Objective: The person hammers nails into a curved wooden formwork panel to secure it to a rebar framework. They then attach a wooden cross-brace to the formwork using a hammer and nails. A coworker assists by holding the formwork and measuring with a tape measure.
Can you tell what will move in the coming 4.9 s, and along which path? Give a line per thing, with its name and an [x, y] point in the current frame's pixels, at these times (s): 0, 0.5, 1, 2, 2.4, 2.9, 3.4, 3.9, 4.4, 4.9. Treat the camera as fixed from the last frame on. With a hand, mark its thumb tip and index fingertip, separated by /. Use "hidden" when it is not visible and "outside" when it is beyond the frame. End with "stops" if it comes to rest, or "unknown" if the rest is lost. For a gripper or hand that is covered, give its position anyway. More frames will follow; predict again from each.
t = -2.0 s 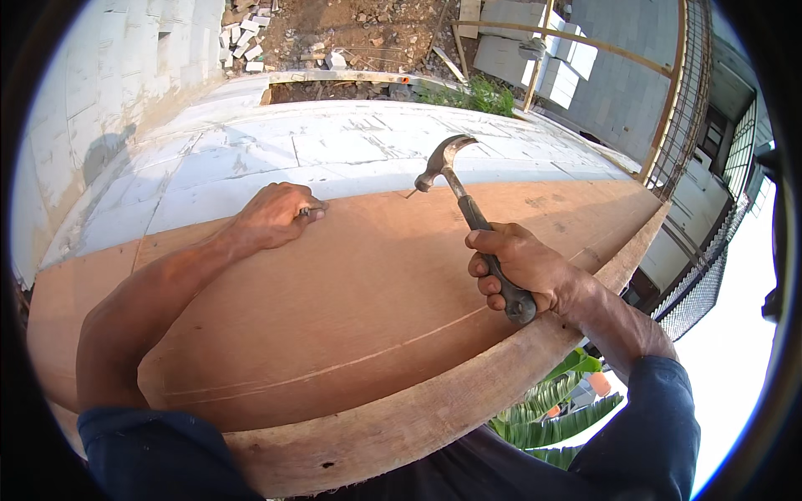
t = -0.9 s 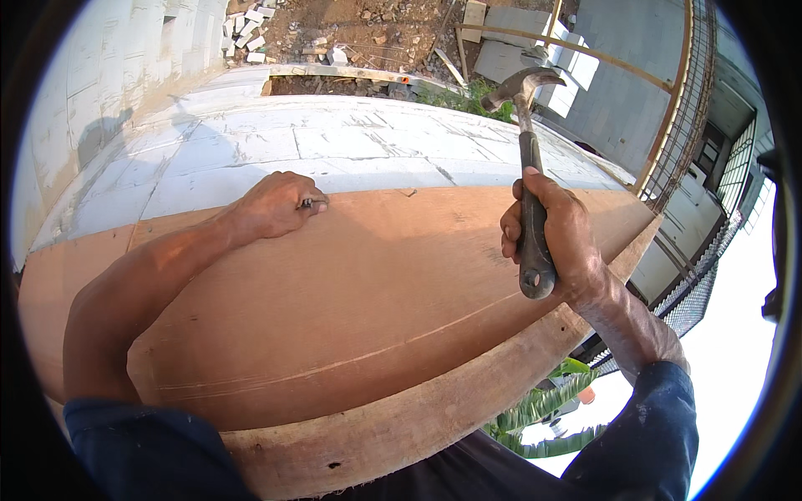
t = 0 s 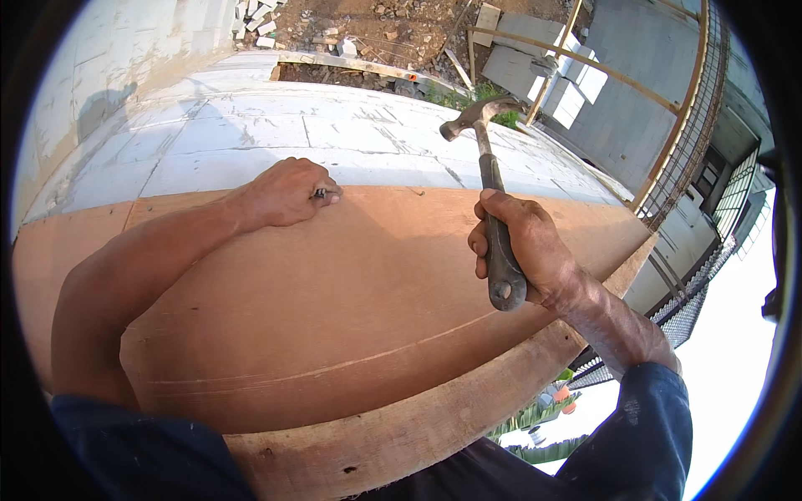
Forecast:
claw hammer with dark grip: [493, 188] [519, 172] [605, 198] [642, 391] [671, 341] [627, 208] [585, 181] [576, 162] [552, 180] [581, 171]
bunch of dark nails: [321, 193] [317, 189] hidden hidden [645, 325] [547, 159] [459, 170] [455, 181] [463, 185] [466, 186]
dark steel nail: hidden hidden hidden [614, 374] [653, 359] [584, 195] [501, 178] [498, 187] [504, 190] [508, 189]
left hand: [334, 202]/[332, 197] [331, 198]/[329, 195] [457, 103]/[393, 122] [621, 378]/[603, 341] [634, 334]/[640, 326] [555, 176]/[544, 168] [477, 176]/[467, 176] [473, 187]/[463, 189] [478, 190]/[471, 192] [481, 190]/[476, 191]
right hand: [494, 192]/[485, 216] [516, 179]/[501, 206] [595, 218]/[577, 225] [616, 400]/[613, 392] [657, 344]/[658, 334] [623, 237]/[628, 233] [588, 198]/[589, 195] [585, 183]/[574, 184] [561, 194]/[560, 197] [588, 191]/[576, 191]

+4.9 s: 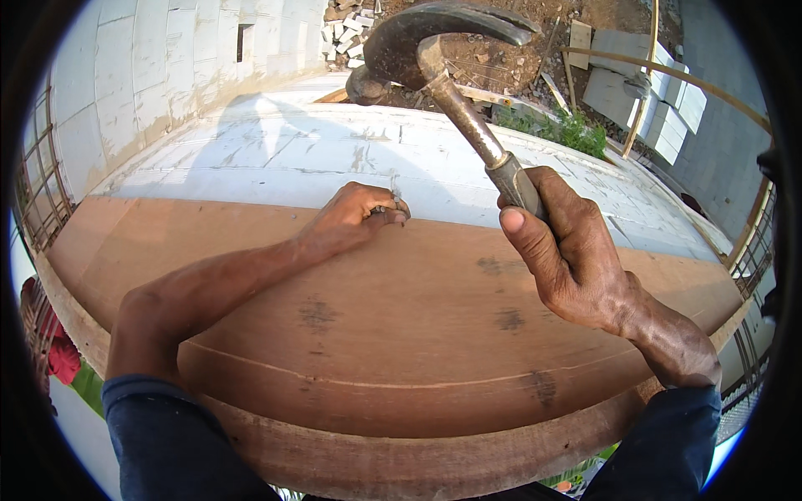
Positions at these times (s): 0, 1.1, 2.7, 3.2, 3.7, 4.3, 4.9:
claw hammer with dark grip: [506, 173] [522, 122] [550, 100] [530, 141] [544, 108] [661, 163] [645, 223]
bunch of dark nails: [380, 210] [332, 208] [330, 212] [332, 205] [494, 173] [522, 200] [536, 215]
dark steel nail: hidden hidden hidden hidden hidden [666, 229] [572, 227]
left hand: [401, 218]/[403, 219] [344, 213]/[345, 211] [347, 217]/[348, 216] [352, 211]/[357, 205] [524, 214]/[527, 167] [565, 207]/[546, 179] [552, 231]/[542, 228]
right hand: [508, 219]/[513, 221] [491, 161]/[508, 169] [547, 158]/[545, 191] [516, 181]/[541, 205] [520, 173]/[532, 167] [631, 203]/[638, 208] [643, 240]/[637, 251]

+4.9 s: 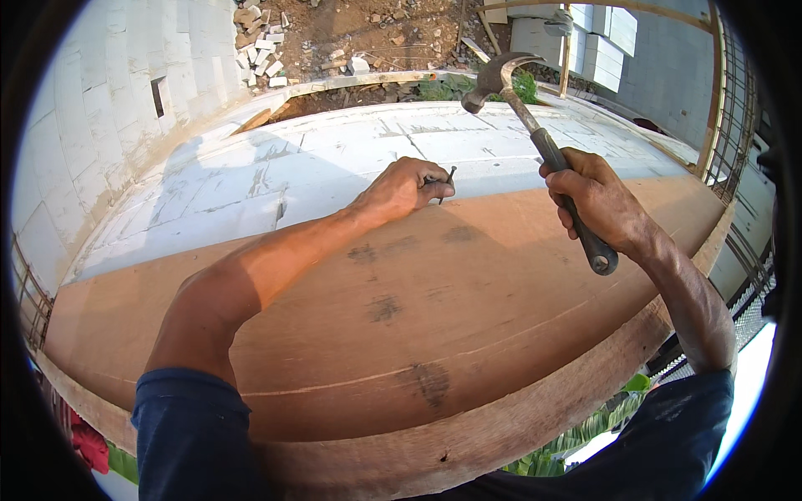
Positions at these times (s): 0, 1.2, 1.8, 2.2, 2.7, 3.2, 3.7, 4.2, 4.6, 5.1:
claw hammer with dark grip: [548, 150] [662, 144] [519, 229] [583, 176] [488, 237] [460, 243] [486, 234] [462, 217] [736, 299] [632, 482]
bunch of dark nails: [429, 182] hidden [445, 193] [322, 215] [326, 215] [325, 215] [325, 216] [324, 216] [371, 286] outside
dark steel nail: [447, 184] [457, 187] [457, 191] [439, 206] [439, 206] [439, 206] [439, 206] [439, 206] [439, 206] hidden
left hand: [450, 194]/[441, 193] [459, 201]/[452, 202] [462, 205]/[454, 198] [336, 223]/[336, 217] [336, 225]/[336, 221] [337, 224]/[337, 222] [336, 223]/[335, 222] [335, 222]/[334, 221] [357, 205]/[356, 172] outside/[680, 458]
right hand: [549, 172]/[550, 187] [623, 158]/[612, 183] [537, 210]/[536, 238] [582, 174]/[575, 194] [528, 217]/[530, 244] [491, 220]/[491, 251] [499, 226]/[494, 255] [476, 216]/[476, 253] [683, 368]/[656, 345] outside/[568, 485]

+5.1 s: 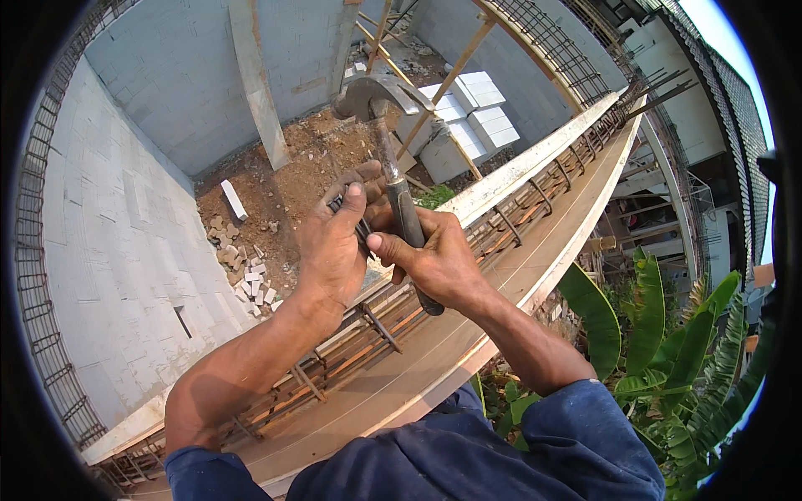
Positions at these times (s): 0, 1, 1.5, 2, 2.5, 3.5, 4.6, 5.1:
claw hammer with dark grip: [400, 198] [437, 135] [431, 146] [417, 164] [401, 132] [402, 124] [430, 181] [423, 174]
bunch of dark nails: [355, 223] [388, 197] [399, 234] [399, 233] [402, 235] [363, 267] [363, 275] [364, 273]
dark steel nail: hidden [404, 159] [403, 198] [399, 196] [400, 199] stops
left hand: [357, 174]/[372, 166] [407, 196]/[404, 199] [415, 231]/[415, 235] [415, 228]/[415, 232] [416, 232]/[417, 236] [373, 265]/[373, 265] [374, 272]/[376, 270] [375, 272]/[378, 270]
right hand: [369, 237]/[373, 233] [438, 145]/[453, 149] [435, 148]/[441, 153] [422, 164]/[429, 168] [406, 140]/[420, 154] [401, 145]/[413, 154] [429, 179]/[448, 178] [424, 172]/[446, 175]

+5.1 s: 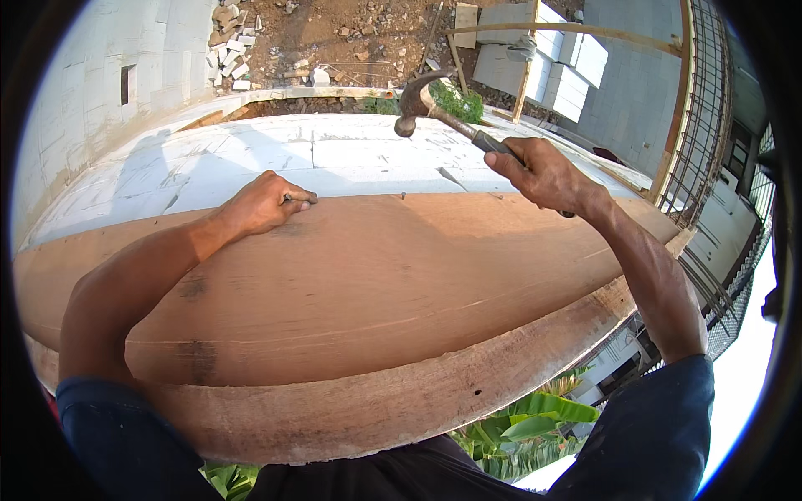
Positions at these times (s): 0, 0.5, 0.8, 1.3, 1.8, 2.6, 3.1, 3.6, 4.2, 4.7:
claw hammer with dark grip: [486, 144] [511, 144] [535, 93] [516, 83] [473, 84] [273, 57] [193, 122] [125, 209] [341, 124] [63, 199]
bunch of dark nails: [288, 198] [290, 199] [259, 167] [128, 453] [132, 438] hidden hidden hidden hidden hidden
left hand: [304, 209]/[313, 203] [305, 208]/[312, 198] [267, 173]/[266, 159] [104, 408]/[88, 395] [108, 388]/[94, 383] [120, 427]/[99, 414] [131, 462]/[106, 431] [144, 435]/[121, 454] [116, 407]/[96, 417] unknown
right hand: [491, 150]/[514, 176] [512, 159]/[536, 187] [529, 112]/[523, 149] [503, 101]/[506, 138] [463, 93]/[485, 136] [261, 77]/[279, 110] [188, 143]/[220, 144] [125, 218]/[141, 212] [349, 219]/[384, 158] [64, 236]/[80, 185]

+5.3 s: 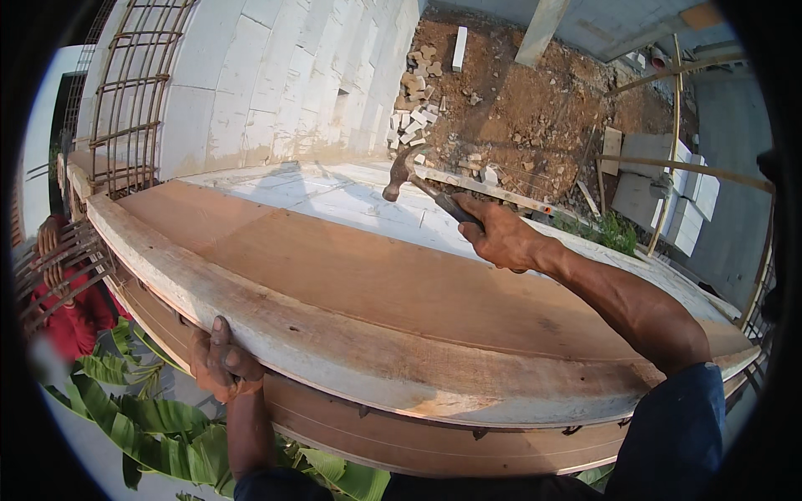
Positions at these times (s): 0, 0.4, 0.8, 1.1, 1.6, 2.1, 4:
claw hammer with dark grip: [451, 208] [408, 172] [333, 213] [330, 142] [279, 159] [249, 171] [754, 359]
left hand: [226, 351]/[212, 316] [235, 357]/[225, 318] [245, 367]/[235, 331] [247, 348]/[240, 331] [271, 357]/[263, 343] [271, 363]/[266, 360] [515, 459]/[482, 443]
right hand: [466, 233]/[456, 211] [425, 193]/[415, 176] [345, 221]/[338, 205] [337, 165]/[335, 147] [293, 172]/[288, 166] [256, 184]/[256, 172] [748, 376]/[756, 361]

